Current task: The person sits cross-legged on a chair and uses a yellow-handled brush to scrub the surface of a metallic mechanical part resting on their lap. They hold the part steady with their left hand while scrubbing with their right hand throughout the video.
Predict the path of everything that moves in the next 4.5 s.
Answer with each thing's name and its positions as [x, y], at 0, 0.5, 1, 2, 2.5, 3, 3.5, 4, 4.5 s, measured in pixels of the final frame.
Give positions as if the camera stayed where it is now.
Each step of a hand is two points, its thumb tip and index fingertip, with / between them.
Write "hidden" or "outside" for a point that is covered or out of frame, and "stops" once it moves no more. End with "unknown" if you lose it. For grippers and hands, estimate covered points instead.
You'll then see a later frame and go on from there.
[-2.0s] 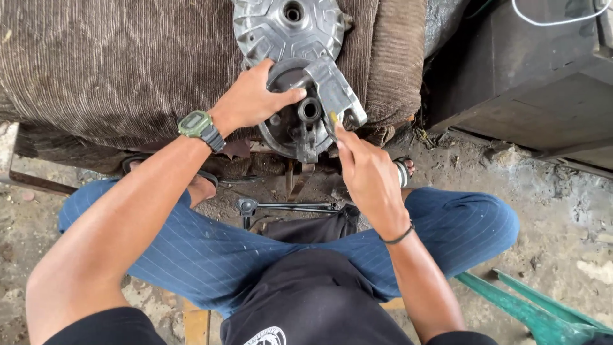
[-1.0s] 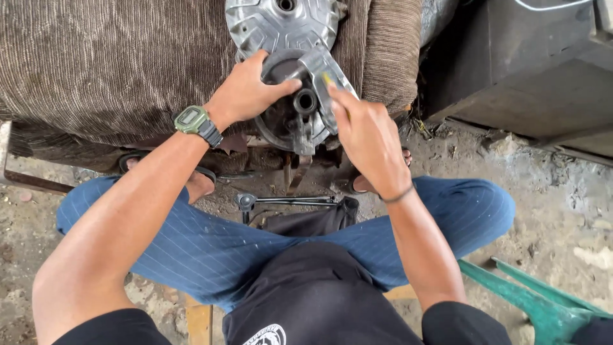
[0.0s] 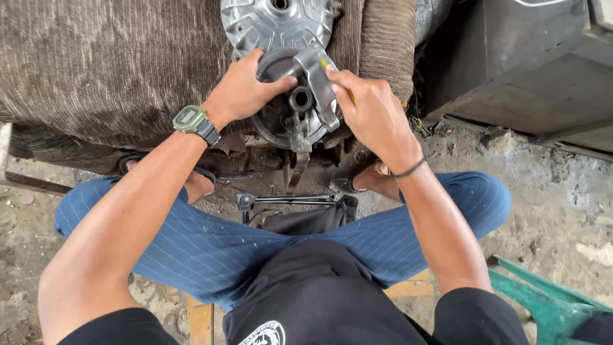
yellow-handled brush: [333, 74] [338, 78] [328, 66] [334, 58] [337, 86] [346, 86] [347, 85] [346, 88] [344, 95]
left hand: [297, 80]/[278, 65] [298, 79]/[280, 63] [298, 81]/[279, 61] [297, 77]/[279, 60] [299, 77]/[278, 62] [300, 77]/[268, 54] [297, 78]/[265, 61] [305, 81]/[274, 67] [297, 81]/[269, 69]
right hand: [336, 88]/[330, 73] [340, 92]/[334, 77] [331, 79]/[326, 65] [349, 65]/[338, 51] [353, 103]/[346, 83] [359, 101]/[357, 88] [358, 98]/[355, 92] [361, 101]/[358, 95] [357, 107]/[356, 103]

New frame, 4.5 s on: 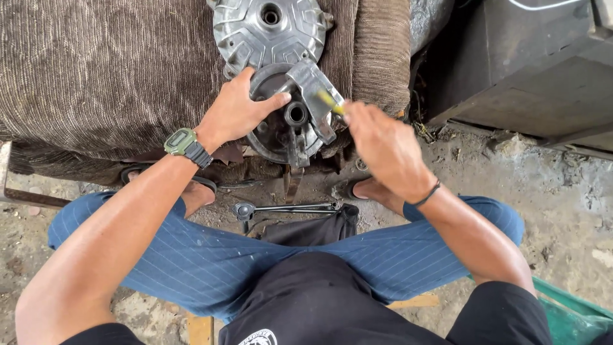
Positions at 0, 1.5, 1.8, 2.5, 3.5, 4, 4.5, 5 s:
yellow-handled brush: [336, 108] [330, 111] [340, 100] [327, 110] [323, 102] [334, 98] [341, 101] [338, 107]
left hand: [288, 95]/[260, 83] [294, 97]/[263, 81] [297, 99]/[267, 85] [300, 98]/[269, 84] [304, 101]/[271, 84] [303, 101]/[272, 89] [303, 97]/[270, 80] [301, 100]/[272, 87]
right hand: [349, 120]/[348, 115] [348, 128]/[343, 117] [352, 118]/[348, 110] [343, 126]/[338, 117] [345, 120]/[333, 108] [356, 111]/[348, 105] [359, 119]/[354, 105] [355, 124]/[350, 116]

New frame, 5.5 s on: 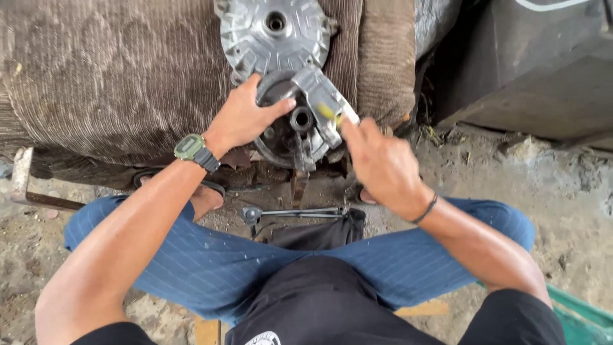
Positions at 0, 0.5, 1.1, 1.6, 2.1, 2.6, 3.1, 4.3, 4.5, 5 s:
yellow-handled brush: [336, 119] [336, 116] [337, 114] [339, 105] [335, 101] [335, 96] [333, 102] [340, 115] [348, 110] [345, 111]
left hand: [307, 108]/[277, 93] [307, 107]/[278, 94] [307, 106]/[276, 89] [306, 105]/[276, 90] [304, 105]/[274, 92] [295, 101]/[276, 85] [308, 105]/[277, 93] [308, 106]/[277, 91] [299, 100]/[270, 87] [298, 102]/[274, 83]
right hand: [354, 142]/[346, 127] [353, 141]/[347, 128] [353, 129]/[351, 122] [358, 121]/[354, 113] [355, 115]/[347, 104] [351, 107]/[349, 95] [352, 120]/[345, 107] [353, 137]/[352, 127] [365, 127]/[360, 114] [361, 126]/[360, 109]

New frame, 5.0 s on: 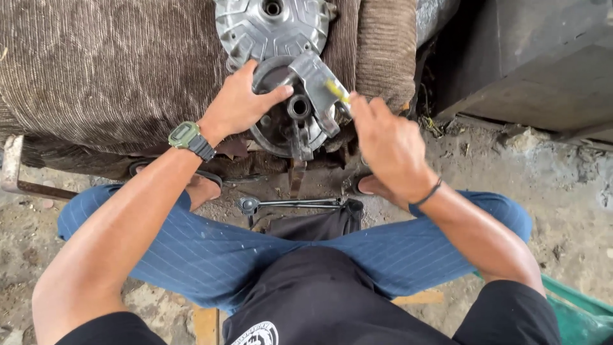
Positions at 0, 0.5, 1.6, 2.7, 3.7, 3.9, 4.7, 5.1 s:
yellow-handled brush: [343, 98] [342, 95] [341, 93] [333, 103] [334, 105] [340, 92] [342, 94] [334, 108]
left hand: [295, 89]/[271, 69] [293, 88]/[274, 73] [296, 92]/[277, 75] [285, 83]/[277, 80] [276, 93]/[249, 71] [278, 92]/[249, 71] [290, 92]/[277, 80] [293, 92]/[276, 80]
right hand: [360, 113]/[359, 97] [358, 111]/[357, 94] [361, 108]/[354, 91] [356, 122]/[343, 112] [338, 113]/[347, 112] [343, 99]/[352, 102] [346, 100]/[352, 105] [337, 121]/[344, 120]

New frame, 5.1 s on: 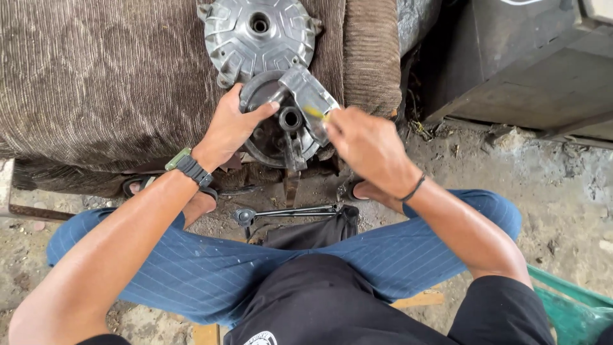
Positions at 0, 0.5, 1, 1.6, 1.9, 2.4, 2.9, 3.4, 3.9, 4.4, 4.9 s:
yellow-handled brush: [324, 118] [323, 116] [323, 117] [332, 103] [331, 106] [327, 107] [325, 112] stops
right hand: [327, 130]/[335, 129] [326, 126]/[333, 127] [326, 129]/[334, 129] [333, 110]/[344, 112] [334, 114]/[343, 120] [331, 118]/[341, 119] [329, 123]/[336, 125] [326, 123]/[336, 126] [328, 121]/[338, 124] [330, 122]/[339, 126] [331, 125]/[332, 128]

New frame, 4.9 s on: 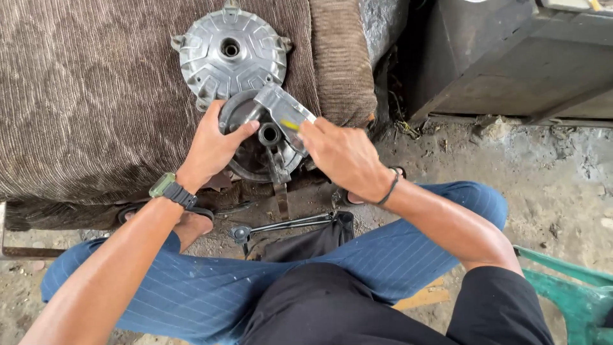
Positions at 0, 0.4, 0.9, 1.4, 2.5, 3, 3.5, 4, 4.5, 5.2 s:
yellow-handled brush: [299, 128] [304, 120] [304, 119] [302, 121] [294, 136] [295, 132] [297, 129] [294, 120] [293, 112] [294, 119]
right hand: [305, 137]/[308, 140] [309, 131]/[314, 130] [312, 127]/[317, 130] [307, 131]/[313, 132] [298, 144]/[306, 145] [299, 142]/[306, 140] [299, 139]/[307, 137] [298, 131]/[304, 126] [294, 122]/[303, 121] [296, 127]/[303, 124]

